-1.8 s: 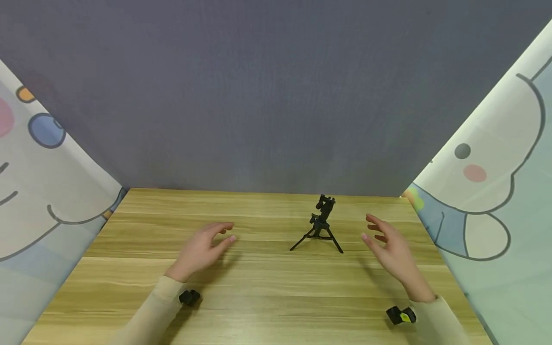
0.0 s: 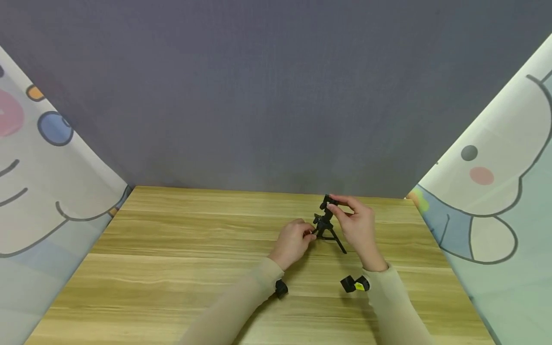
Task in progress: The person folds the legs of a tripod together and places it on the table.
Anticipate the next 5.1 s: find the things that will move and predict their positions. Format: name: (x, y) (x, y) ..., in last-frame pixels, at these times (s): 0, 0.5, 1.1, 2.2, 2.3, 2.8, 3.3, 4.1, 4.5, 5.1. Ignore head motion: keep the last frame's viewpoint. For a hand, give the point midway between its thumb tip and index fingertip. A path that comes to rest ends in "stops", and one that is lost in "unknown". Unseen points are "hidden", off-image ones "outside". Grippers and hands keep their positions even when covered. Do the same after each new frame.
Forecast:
right hand: (330, 203) (330, 203) (332, 204) (334, 202) (334, 202) (341, 205) (342, 221) (332, 238) (333, 237) (340, 236)

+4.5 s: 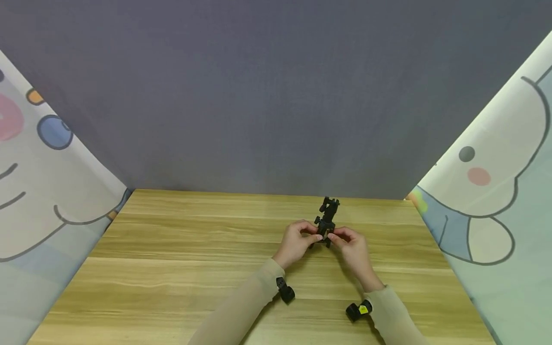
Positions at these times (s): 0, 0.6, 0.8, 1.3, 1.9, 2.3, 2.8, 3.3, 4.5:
left hand: (323, 238) (319, 234) (318, 232) (325, 238) (322, 236) (321, 237) (321, 236) (325, 217) (319, 202)
right hand: (331, 238) (339, 237) (340, 236) (337, 234) (331, 240) (330, 243) (328, 244) (323, 249) (325, 249)

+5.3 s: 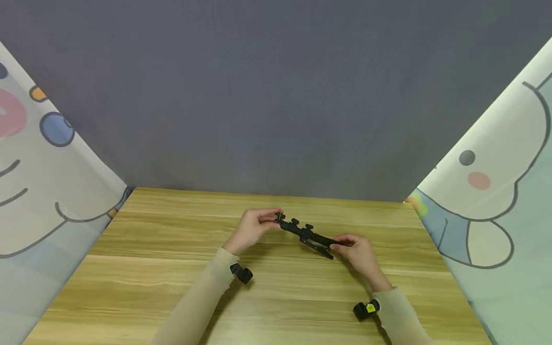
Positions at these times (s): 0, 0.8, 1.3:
small black tripod: (306, 235) (295, 241) (295, 243)
left hand: (281, 220) (265, 238) (263, 240)

